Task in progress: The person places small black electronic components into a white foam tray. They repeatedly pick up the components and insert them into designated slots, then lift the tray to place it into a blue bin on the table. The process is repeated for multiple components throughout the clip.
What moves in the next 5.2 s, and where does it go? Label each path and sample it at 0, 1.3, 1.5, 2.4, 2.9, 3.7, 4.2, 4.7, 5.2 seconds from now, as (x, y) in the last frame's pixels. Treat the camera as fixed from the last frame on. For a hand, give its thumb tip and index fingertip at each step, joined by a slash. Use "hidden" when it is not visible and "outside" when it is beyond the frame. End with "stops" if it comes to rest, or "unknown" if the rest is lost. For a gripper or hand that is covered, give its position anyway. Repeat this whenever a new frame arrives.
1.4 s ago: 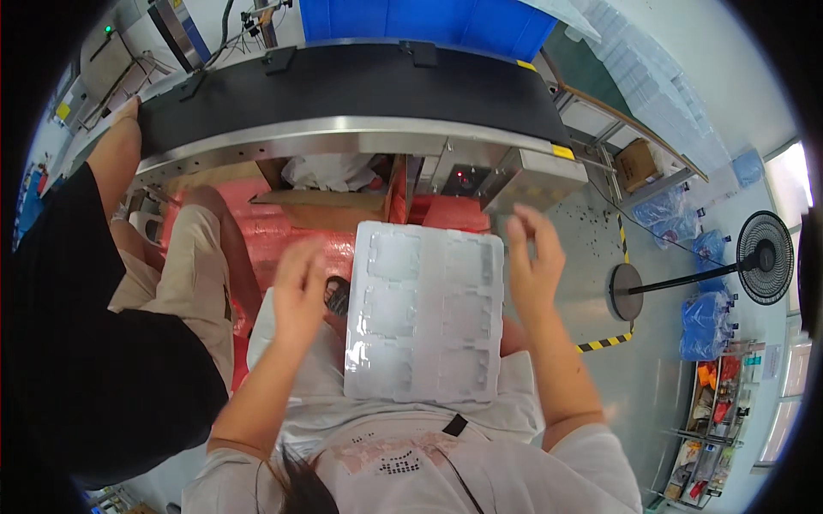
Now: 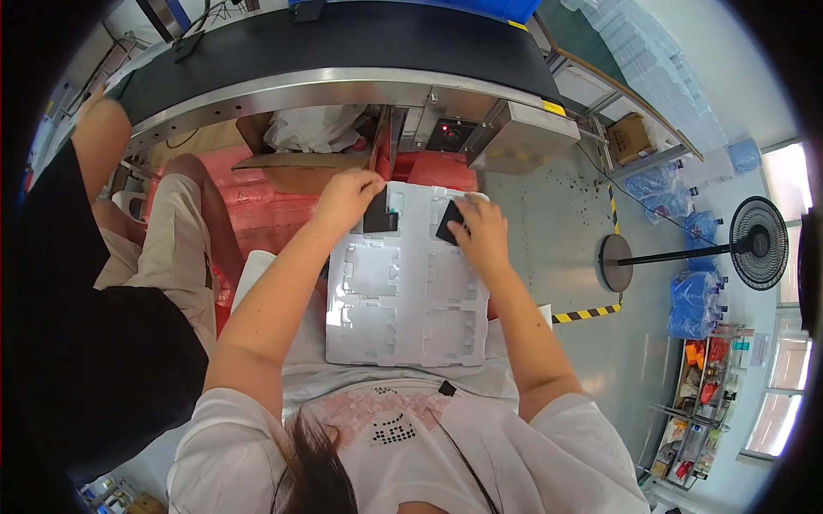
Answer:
black electronic component: (188, 45) hidden hidden (380, 243) (377, 271) (379, 276) (373, 272) stops
black electronic component: (309, 10) (309, 10) (331, 46) (456, 280) stops
black electronic component: hidden hidden hidden hidden hidden (345, 11) (403, 8) (459, 13) (357, 323)
left hand: (378, 185)/(379, 179) (383, 91)/(380, 75) outside (370, 214)/(373, 205) (370, 262)/(366, 240) (381, 251)/(375, 227) (422, 17)/(387, 9) (459, 16)/(442, 14) (360, 303)/(367, 300)
right hand: (453, 226)/(455, 205) (521, 61)/(523, 52) (508, 15)/(533, 19) (460, 273)/(458, 253) (467, 308)/(456, 296) (486, 244)/(492, 223) (528, 38)/(537, 44) (607, 120)/(600, 128) (594, 210)/(586, 206)

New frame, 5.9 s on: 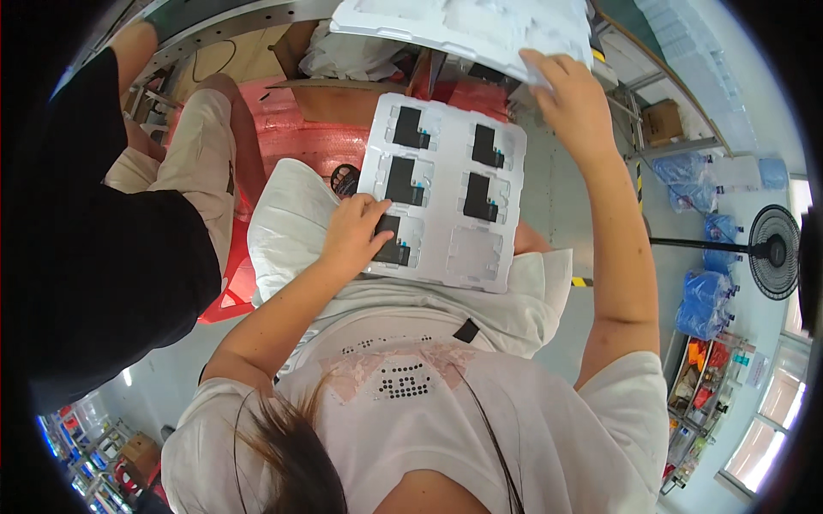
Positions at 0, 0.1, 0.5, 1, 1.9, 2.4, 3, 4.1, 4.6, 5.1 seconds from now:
black electronic component: outside outside outside outside (474, 251) hidden hidden hidden hidden hidden
white tray with label: (469, 23) (468, 21) (391, 169) (371, 191) (326, 182) (410, 209) (424, 197) (440, 192) stops
black electronic component: hidden hidden hidden hidden hidden hidden hidden (527, 143) (488, 146) (488, 146)
black electronic component: hidden hidden hidden hidden hidden hidden hidden outside (418, 132) (412, 135)
left hand: (391, 236)/(389, 203) (400, 220)/(392, 180) (308, 166)/(320, 155) (278, 192)/(290, 180) (248, 197)/(264, 191) (313, 171)/(328, 168) (336, 159)/(341, 163) outside (422, 114)/(423, 106) (408, 124)/(404, 97)
right hand: (537, 91)/(531, 58) (518, 109)/(516, 74) (389, 100)/(399, 79) outside (477, 246)/(478, 225) (526, 235)/(518, 227) (554, 225)/(559, 213) (532, 145)/(527, 128) (513, 180)/(529, 164) (508, 178)/(521, 180)

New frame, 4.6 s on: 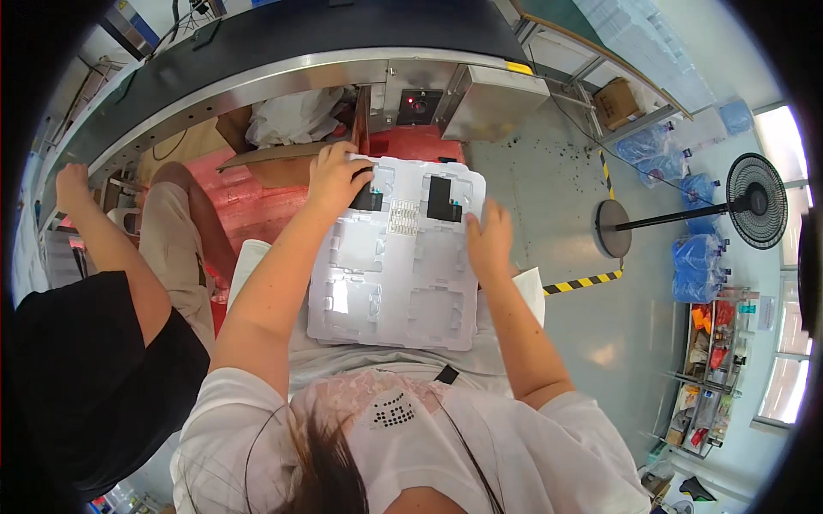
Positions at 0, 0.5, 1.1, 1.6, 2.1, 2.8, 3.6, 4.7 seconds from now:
black electronic component: hidden outside outside (444, 235) (435, 244) stops
black electronic component: hidden (260, 11) (300, 98) (360, 215) (356, 249) (345, 251) (345, 251) hidden
white slotted tray: hidden (105, 132) (105, 132) (105, 132) (105, 132) (105, 132) (261, 108) (331, 212)
black electronic component: hidden hidden hidden hidden hidden (343, 12) (457, 11) hidden
left hand: (366, 172)/(365, 164) (355, 185)/(345, 158) outside (351, 208)/(352, 189) (355, 250)/(349, 223) (283, 219)/(271, 200) (194, 151)/(207, 138) (215, 240)/(233, 226)
right hand: (469, 218)/(482, 197) (463, 217)/(479, 214) outside (445, 236)/(435, 212) (435, 282)/(438, 255) (337, 11)/(370, 10) (463, 28)/(475, 18) (437, 291)/(429, 273)

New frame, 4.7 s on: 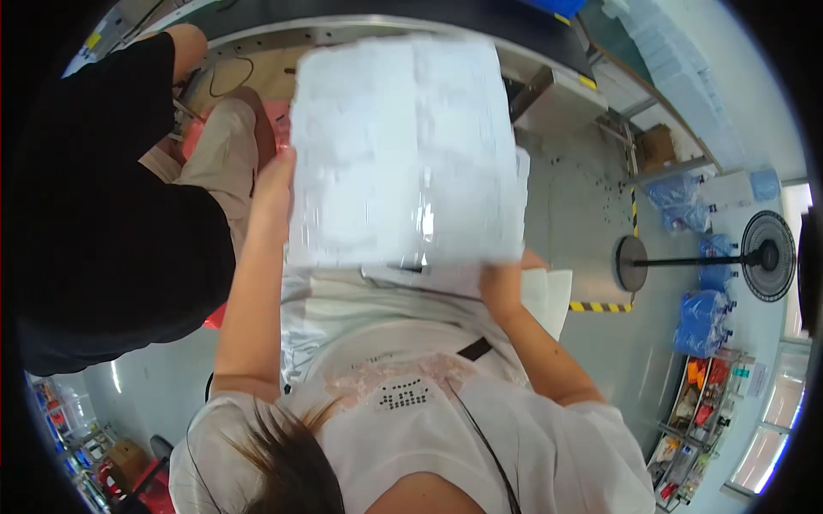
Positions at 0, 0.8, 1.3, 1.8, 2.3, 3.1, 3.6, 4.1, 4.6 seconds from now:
white slotted tray: (405, 154) (381, 194) (370, 195) (390, 194) (412, 185) (441, 208) (449, 209) stops
black electronic component: hidden outside (520, 129) (473, 265) (471, 261) hidden hidden hidden hidden
black electronic component: hidden hidden hidden hidden hidden outside (451, 0) (482, 30) (423, 158)
black electronic component: hidden hidden hidden hidden hidden (523, 8) (523, 8) (554, 84) (487, 168)
left hand: (291, 147)/(306, 145) (300, 211)/(315, 214) (279, 203)/(296, 206) (294, 192)/(313, 196) (324, 173)/(338, 177) (370, 193)/(360, 188) outside (466, 8)/(463, 9) (430, 136)/(428, 127)
right hand: (479, 253)/(476, 234) outside (543, 126)/(542, 118) (477, 294)/(475, 266) (483, 291)/(483, 273) (490, 251)/(488, 260) (601, 30)/(602, 49) (576, 96)/(573, 90) (492, 172)/(499, 151)

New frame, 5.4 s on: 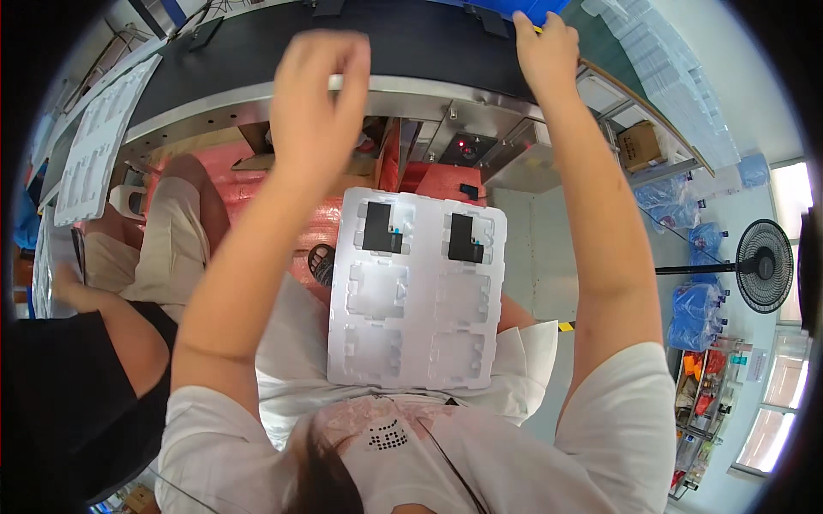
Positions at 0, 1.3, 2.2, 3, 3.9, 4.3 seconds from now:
black electronic component: (328, 6) (374, 289) (378, 291) (379, 303) (379, 303) hidden
black electronic component: (492, 21) (452, 290) (459, 297) (459, 297) (459, 297) hidden
black electronic component: hidden hidden hidden (451, 380) (377, 345) (386, 364)
white slotted tray: (103, 139) (103, 139) (103, 139) (103, 139) (438, 211) (350, 268)
left hand: (371, 61)/(362, 46) (374, 278)/(375, 257) (391, 302)/(378, 251) (380, 157)/(390, 164) (215, 160)/(242, 140) (143, 274)/(169, 251)
right hand: (520, 18)/(547, 14) (454, 326)/(458, 303) (487, 13)/(507, 18) (458, 368)/(454, 356) (370, 333)/(375, 317) (402, 356)/(398, 336)

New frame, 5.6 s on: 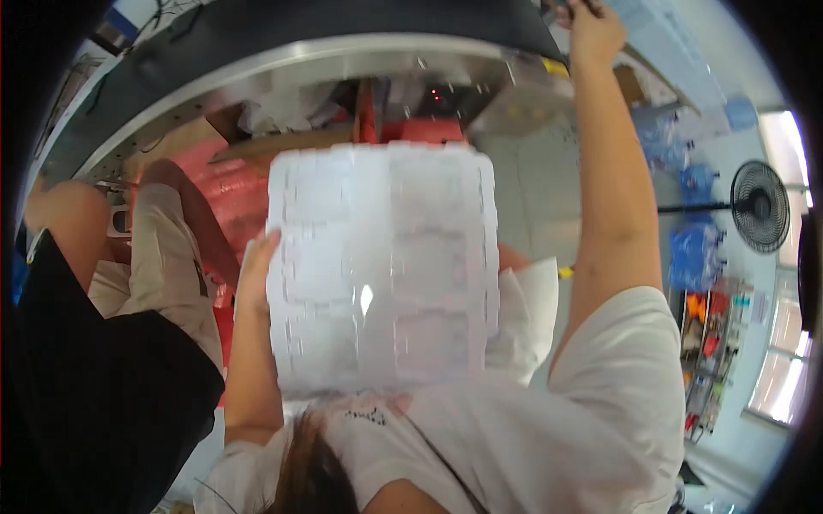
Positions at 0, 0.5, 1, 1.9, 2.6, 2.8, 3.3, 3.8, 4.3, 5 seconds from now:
white slotted tray: (379, 270) (402, 229) (408, 235) stops
black electronic component: (585, 8) (493, 283) (459, 288) stops
black electronic component: hidden hidden hidden hidden hidden hidden hidden (467, 144) (441, 143) (537, 207)
left hand: (277, 237)/(288, 226) (332, 198)/(310, 203) (334, 201)/(318, 187) (296, 246)/(280, 227) (285, 283)/(266, 269) (284, 282)/(266, 267) (269, 284)/(248, 270) (420, 211)/(408, 173) (426, 209)/(392, 170) (428, 208)/(410, 175)
right hand: outside/(568, 1) (497, 287)/(492, 261) outside outside outside outside (494, 155)/(492, 150) (489, 217)/(496, 216) (440, 152)/(440, 138) (526, 223)/(520, 218)

